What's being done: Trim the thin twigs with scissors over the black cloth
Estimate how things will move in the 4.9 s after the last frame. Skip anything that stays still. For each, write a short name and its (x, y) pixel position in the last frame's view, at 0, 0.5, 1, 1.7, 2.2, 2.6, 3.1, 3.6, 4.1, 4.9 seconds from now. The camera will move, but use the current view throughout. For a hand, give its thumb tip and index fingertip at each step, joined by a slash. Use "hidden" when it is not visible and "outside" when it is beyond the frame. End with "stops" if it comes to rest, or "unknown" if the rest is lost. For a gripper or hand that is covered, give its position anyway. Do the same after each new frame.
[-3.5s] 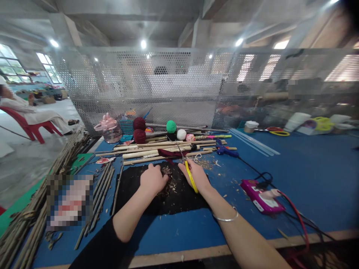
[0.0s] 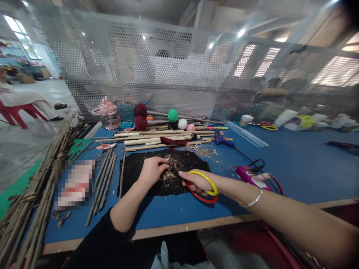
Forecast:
scissors with red and yellow handles: (191, 182) (194, 183) (192, 180) (197, 185) (209, 184) (200, 181) (197, 179) (192, 179) (194, 180) (207, 177)
left hand: (167, 165)/(168, 163) (168, 163)/(168, 159) (170, 166)/(172, 165) (163, 160)/(163, 155) (153, 169)/(164, 155) (165, 165)/(168, 161) (165, 164)/(165, 165) (168, 168)/(170, 169) (165, 164)/(166, 165) (160, 158)/(161, 154)
right hand: (179, 170)/(185, 185) (185, 162)/(183, 187) (182, 160)/(182, 181) (185, 167)/(187, 185) (199, 165)/(199, 184) (189, 167)/(193, 183) (188, 164)/(188, 183) (177, 166)/(184, 185) (178, 172)/(188, 185) (194, 160)/(196, 180)

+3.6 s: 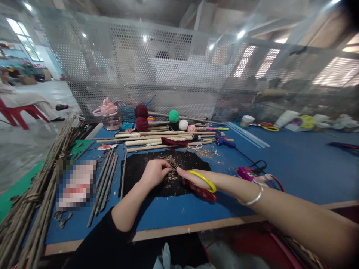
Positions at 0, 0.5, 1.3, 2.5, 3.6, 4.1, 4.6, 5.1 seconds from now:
scissors with red and yellow handles: (194, 180) (196, 181) (209, 178) (204, 186) (194, 186) (192, 185) (208, 187) (205, 194)
left hand: (170, 169)/(171, 169) (166, 165)/(167, 166) (162, 159)/(162, 154) (165, 164)/(166, 164) (165, 165)/(165, 164) (164, 166)/(164, 166) (165, 169)/(159, 157) (153, 176)/(152, 173)
right hand: (178, 167)/(185, 186) (179, 173)/(189, 186) (195, 161)/(197, 181) (195, 167)/(192, 187) (183, 167)/(184, 187) (180, 170)/(183, 187) (198, 168)/(194, 185) (194, 174)/(191, 193)

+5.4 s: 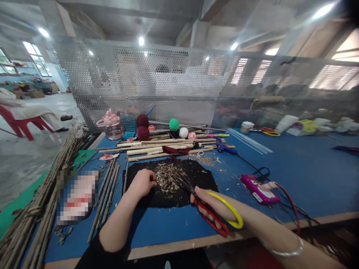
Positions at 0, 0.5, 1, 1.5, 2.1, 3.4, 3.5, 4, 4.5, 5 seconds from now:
scissors with red and yellow handles: (205, 203) (209, 199) (206, 197) (204, 197) (191, 194) (219, 195) (216, 195) (199, 195) (192, 194) (204, 201)
pile of small twig clippings: (169, 179) (169, 179) (169, 179) (169, 179) (169, 179) (177, 178) (171, 178) stops
left hand: (155, 183)/(155, 181) (169, 182)/(163, 178) (166, 177)/(163, 175) (164, 170)/(162, 169) (167, 175)/(159, 172) (180, 170)/(181, 174) (171, 168)/(172, 169) (167, 172)/(164, 164) (169, 176)/(157, 157) (155, 162)/(154, 158)
right hand: (195, 185)/(193, 202) (202, 186)/(197, 198) (199, 185)/(195, 198) (192, 182)/(192, 199) (179, 179)/(182, 196) (215, 180)/(205, 188) (210, 181)/(203, 191) (188, 182)/(189, 196) (179, 190)/(193, 200) (196, 183)/(191, 196)

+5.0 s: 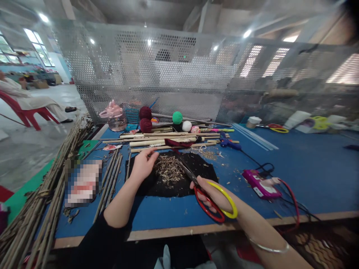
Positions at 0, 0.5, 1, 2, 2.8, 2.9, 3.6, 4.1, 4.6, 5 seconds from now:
scissors with red and yellow handles: (204, 193) (207, 193) (199, 188) (203, 196) (236, 213) (230, 210) (196, 195) (193, 191) (189, 192) (193, 191)
left hand: (157, 154)/(156, 150) (153, 164)/(155, 162) (165, 159)/(163, 160) (165, 164)/(163, 167) (200, 166)/(200, 168) (200, 166)/(200, 168) (168, 165)/(165, 164) (164, 164)/(163, 161) (165, 165)/(165, 161) (164, 165)/(164, 165)
right hand: (197, 175)/(192, 187) (205, 177)/(192, 187) (191, 173)/(189, 189) (194, 179)/(188, 193) (247, 204)/(219, 209) unknown

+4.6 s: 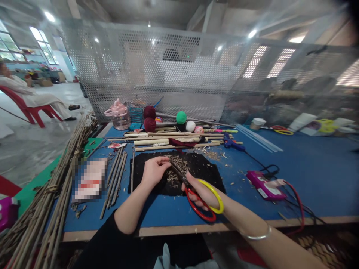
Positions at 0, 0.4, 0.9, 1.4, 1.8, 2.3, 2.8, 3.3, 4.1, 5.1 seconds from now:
scissors with red and yellow handles: (195, 191) (198, 190) (199, 190) (197, 192) (197, 191) (194, 192) (195, 193) (213, 191) (212, 192) (191, 187)
pile of small twig clippings: (178, 170) (178, 170) (178, 170) (178, 170) (178, 170) (178, 170) (178, 170) (178, 170) (187, 167) (179, 168)
left hand: (170, 164)/(170, 160) (169, 164)/(169, 164) (169, 163)/(170, 166) (171, 164)/(173, 166) (169, 163)/(170, 165) (170, 164)/(172, 166) (168, 163)/(169, 164) (164, 157)/(166, 152) (185, 160)/(188, 159) (173, 165)/(172, 164)
right hand: (187, 171)/(183, 189) (191, 171)/(187, 186) (190, 172)/(188, 188) (190, 173)/(186, 188) (191, 173)/(187, 189) (185, 175)/(183, 189) (189, 174)/(182, 189) (213, 177)/(199, 186) (213, 176)/(200, 185) (186, 169)/(180, 187)

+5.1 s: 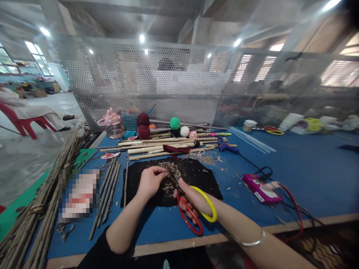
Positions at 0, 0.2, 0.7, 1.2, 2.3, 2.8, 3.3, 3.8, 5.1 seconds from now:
scissors with red and yellow handles: (186, 197) (187, 197) (188, 198) hidden (193, 200) (195, 198) (211, 195) (206, 191) (204, 194)
pile of small twig clippings: (170, 179) (170, 179) (170, 179) (170, 179) (170, 179) (170, 179) (177, 176) (169, 177) (169, 177)
left hand: (167, 174)/(166, 172) (166, 174)/(167, 173) (166, 173)/(168, 173) (165, 171)/(163, 169) (169, 177)/(159, 153) (166, 175)/(163, 161) (174, 180)/(173, 165) (163, 167)/(163, 166) (162, 182)/(158, 177)

